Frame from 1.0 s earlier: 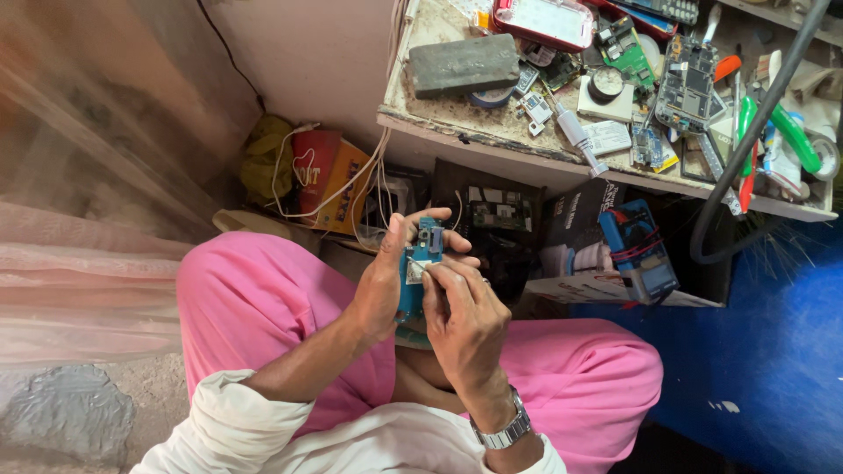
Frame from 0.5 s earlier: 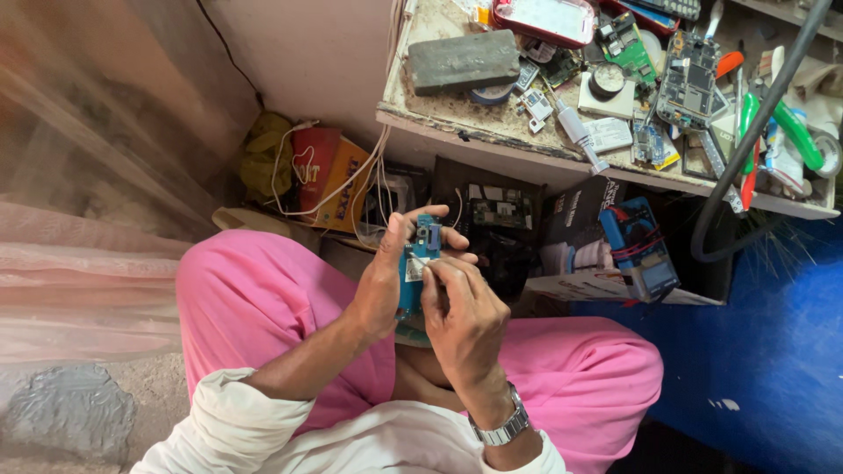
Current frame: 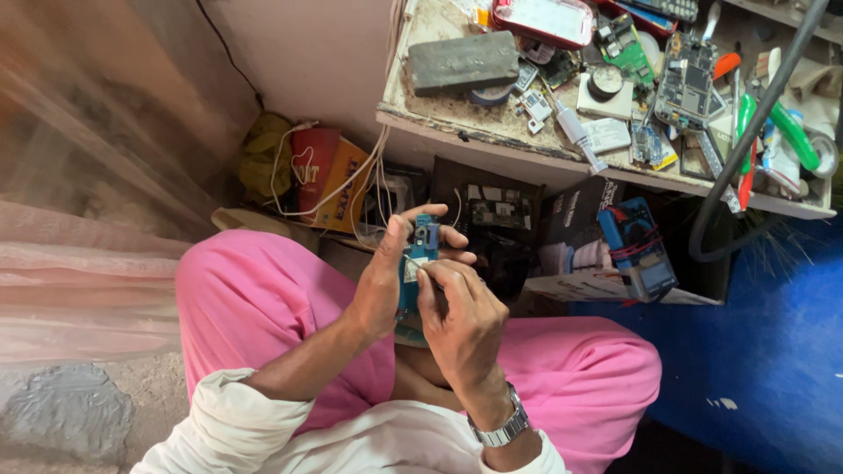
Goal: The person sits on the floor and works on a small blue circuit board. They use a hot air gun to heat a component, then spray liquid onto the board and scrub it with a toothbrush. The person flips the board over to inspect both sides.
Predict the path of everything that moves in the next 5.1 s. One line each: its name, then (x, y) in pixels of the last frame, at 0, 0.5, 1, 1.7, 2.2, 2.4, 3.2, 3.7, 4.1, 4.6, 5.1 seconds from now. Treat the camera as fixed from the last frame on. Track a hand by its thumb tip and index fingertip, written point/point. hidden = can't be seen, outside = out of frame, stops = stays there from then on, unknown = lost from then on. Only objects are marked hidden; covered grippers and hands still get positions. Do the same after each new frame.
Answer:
small blue circuit board: (415, 269) (412, 267) (405, 260) (413, 270) (549, 290) (623, 300) (645, 321) (618, 306) (606, 302) (590, 302) (586, 303)
thin metal tweezers: (414, 262) (423, 258) (691, 112) (660, 109) stops
left hand: (388, 221)/(440, 209) (385, 220)/(436, 209) (374, 210)/(420, 197) (372, 206)/(440, 207) (463, 329)/(474, 319) (460, 426)/(462, 419) (444, 449)/(444, 446) (443, 454)/(441, 448) (443, 448)/(439, 446) (451, 450)/(449, 452) (447, 446)/(444, 447)
right hand: (423, 273)/(432, 269) (427, 270)/(435, 265) (685, 145)/(687, 122) (495, 254)/(495, 253) (552, 315)/(542, 313) (623, 328)/(616, 326) (651, 349)/(639, 344) (624, 333)/(611, 325) (613, 328)/(601, 323) (601, 326)/(589, 323) (597, 326)/(583, 325)

